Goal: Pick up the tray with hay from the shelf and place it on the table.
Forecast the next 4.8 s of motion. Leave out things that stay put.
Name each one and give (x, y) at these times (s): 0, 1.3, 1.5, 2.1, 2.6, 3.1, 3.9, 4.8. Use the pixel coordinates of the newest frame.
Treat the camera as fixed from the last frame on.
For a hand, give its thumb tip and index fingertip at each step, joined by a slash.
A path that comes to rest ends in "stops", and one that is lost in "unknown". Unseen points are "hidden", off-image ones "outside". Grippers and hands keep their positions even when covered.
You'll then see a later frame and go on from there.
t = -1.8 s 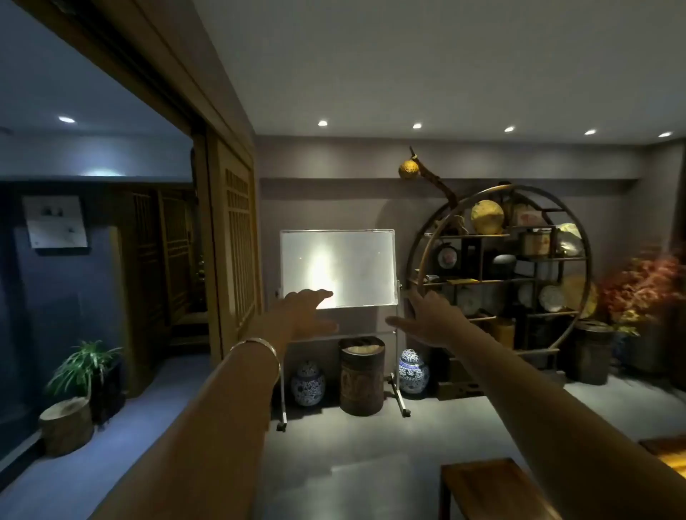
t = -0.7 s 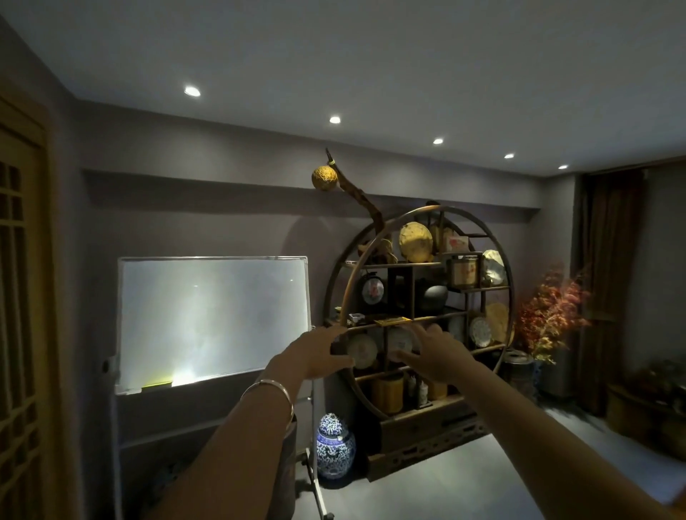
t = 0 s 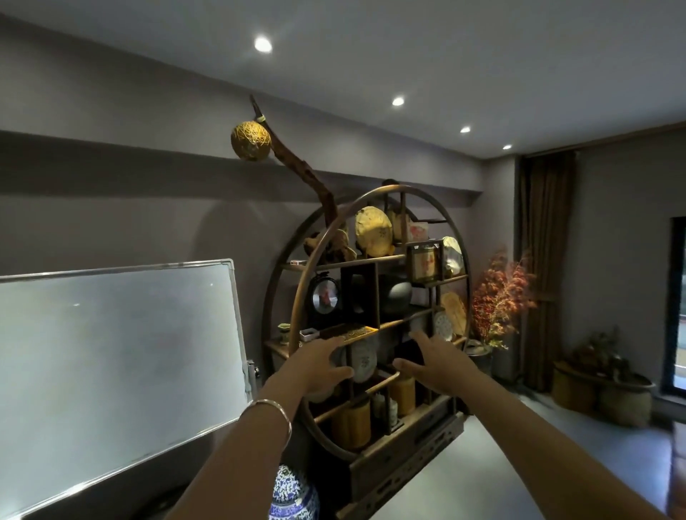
square bamboo tray: (352, 333) (352, 333) (352, 333) (349, 332) (351, 330) (356, 321) (417, 324) (633, 419)
loose dry hay: hidden (352, 326) (352, 326) (350, 334) (351, 332) (356, 323) (417, 324) (639, 425)
left hand: (351, 370)/(346, 339) (341, 319)/(333, 315) (337, 330)/(329, 328) (336, 340)/(330, 343) (337, 338)/(335, 338) (337, 331)/(337, 328) (391, 325)/(394, 323) (588, 396)/(601, 403)
right hand: (394, 361)/(410, 331) (366, 304)/(370, 300) (372, 310)/(371, 309) (369, 326)/(366, 329) (369, 325)/(363, 325) (377, 318)/(373, 314) (445, 329)/(439, 329) (670, 456)/(673, 457)

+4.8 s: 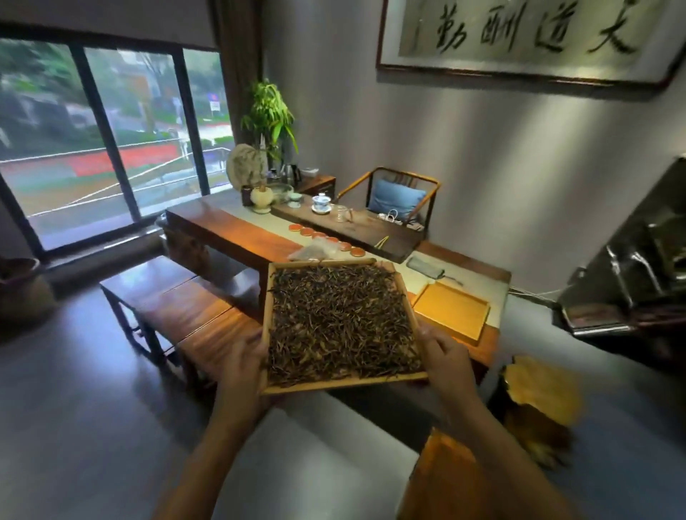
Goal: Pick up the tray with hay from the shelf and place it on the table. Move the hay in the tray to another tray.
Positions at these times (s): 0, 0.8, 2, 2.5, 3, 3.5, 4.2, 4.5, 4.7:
square bamboo tray: (342, 325) (404, 259) (423, 262) (409, 274) (408, 276) (413, 279) (415, 282) stops
loose dry hay: (341, 325) (403, 261) (422, 264) (406, 272) (405, 280) (410, 282) (411, 295) (414, 277) (414, 278)
left hand: (267, 342)/(271, 335) (355, 256)/(363, 250) (390, 253)/(394, 250) (381, 261)/(387, 258) (380, 263)/(385, 261) (384, 265)/(390, 262) (388, 267)/(393, 266) stops
right hand: (420, 330)/(403, 328) (456, 275)/(451, 269) (458, 276)/(458, 274) (407, 272)/(411, 260) (421, 281)/(422, 273) (425, 284)/(425, 275) (455, 290)/(451, 283) (410, 276)/(413, 267) (408, 280)/(410, 269)

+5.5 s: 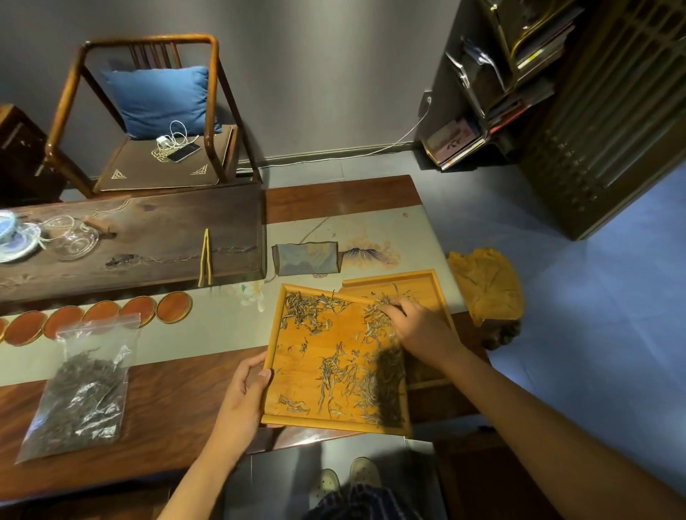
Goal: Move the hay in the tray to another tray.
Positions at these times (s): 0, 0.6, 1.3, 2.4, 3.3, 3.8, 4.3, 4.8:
loose dry hay: (359, 356) (378, 344) (381, 333) (385, 312) (394, 308) (393, 303) (396, 308) (417, 339)
left hand: (266, 369)/(273, 357) (270, 365)/(278, 354) (273, 368)/(280, 357) (271, 370)/(278, 357) (270, 378)/(278, 364) (268, 383)/(276, 369) (262, 378)/(271, 364) (265, 356)/(273, 344)
right hand: (403, 320)/(384, 303) (383, 386)/(371, 356) (409, 319)/(394, 302) (389, 332)/(380, 318) (399, 333)/(390, 327) (384, 346)/(385, 320) (408, 310)/(402, 305) (362, 244)/(360, 250)

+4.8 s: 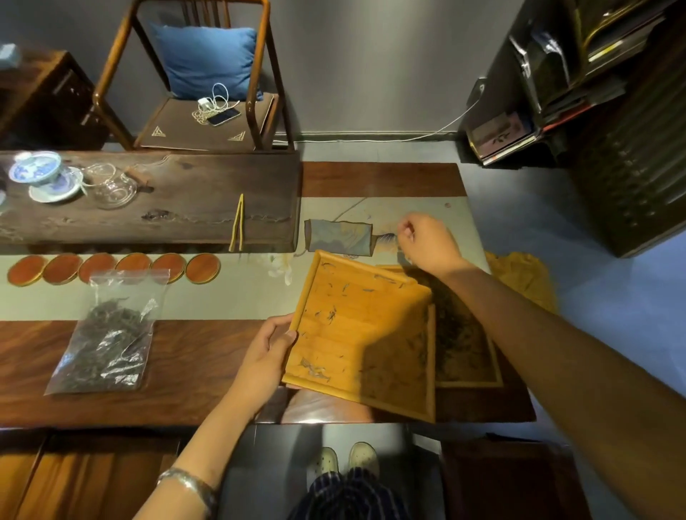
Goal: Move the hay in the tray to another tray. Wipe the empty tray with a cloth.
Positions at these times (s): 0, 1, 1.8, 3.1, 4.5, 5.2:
square bamboo tray: (364, 336) (366, 336) (392, 340) (394, 329) (399, 341) (390, 350)
gray cloth: (339, 237) (344, 218) (425, 311) (361, 351) (358, 304) (401, 310)
left hand: (292, 330)/(301, 319) (299, 332)/(309, 321) (317, 333)/(328, 323) (321, 328)/(330, 316) (330, 340)/(341, 329) (322, 344)/(331, 333)
right hand: (405, 228)/(402, 234) (364, 217)/(366, 222) (434, 280)/(437, 290) (353, 346)/(340, 310) (357, 289)/(351, 262) (400, 301)/(397, 278)

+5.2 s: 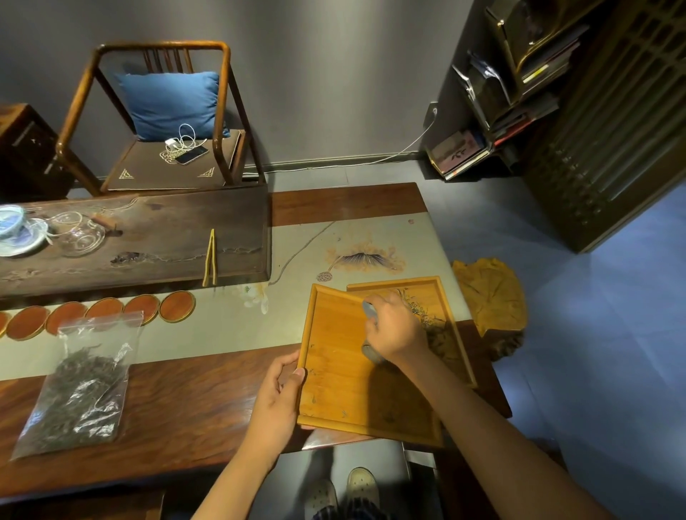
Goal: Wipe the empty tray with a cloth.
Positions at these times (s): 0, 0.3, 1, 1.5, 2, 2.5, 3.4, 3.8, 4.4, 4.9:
square bamboo tray: (364, 365) (362, 358) (363, 349) (367, 344) (359, 339) (348, 334) (352, 357) (345, 347) (350, 347) (346, 335)
gray cloth: (372, 325) (395, 316) (324, 363) (316, 373) (354, 377) (401, 360) (413, 321) (410, 360) (423, 319) (405, 372)
left hand: (299, 366)/(306, 355) (295, 364)/(303, 353) (296, 357)/(306, 348) (298, 352)/(308, 342) (294, 346)/(302, 336) (281, 341)/(289, 330) (281, 360)/(290, 348) (274, 350)/(284, 339) (274, 349)/(286, 338) (274, 336)/(285, 326)
right hand: (371, 316)/(367, 294) (398, 318)/(392, 299) (328, 369)/(305, 352) (334, 385)/(307, 375) (365, 391)/(341, 382) (408, 368)/(386, 356) (411, 322)/(402, 309) (408, 364)/(392, 354) (422, 312)/(416, 295) (402, 376)/(385, 364)

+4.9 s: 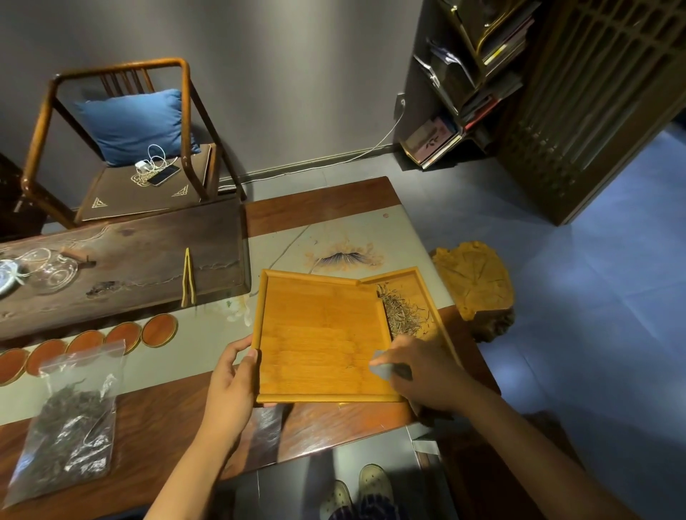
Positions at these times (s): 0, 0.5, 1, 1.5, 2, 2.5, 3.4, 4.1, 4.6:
square bamboo tray: (325, 338) (326, 342) (322, 327) (331, 352) (302, 340) (253, 348) (213, 344) (173, 346) (200, 383)
gray cloth: (388, 367) (389, 322) (391, 351) (385, 323) (410, 314) (326, 260) (284, 266) (292, 267) (292, 267)
left hand: (252, 349)/(262, 337) (251, 353)/(263, 339) (250, 342)/(260, 329) (257, 361)/(267, 347) (225, 365)/(235, 350) (176, 388)/(182, 374) (143, 397)/(145, 380) (92, 392)/(100, 376) (136, 424)/(139, 403)
right hand: (385, 371)/(368, 361) (387, 326)/(376, 313) (392, 355)/(374, 349) (391, 323)/(381, 313) (411, 297)/(404, 289) (332, 234)/(334, 231) (288, 257)/(294, 242) (243, 314)/(238, 304) (261, 363)/(261, 352)

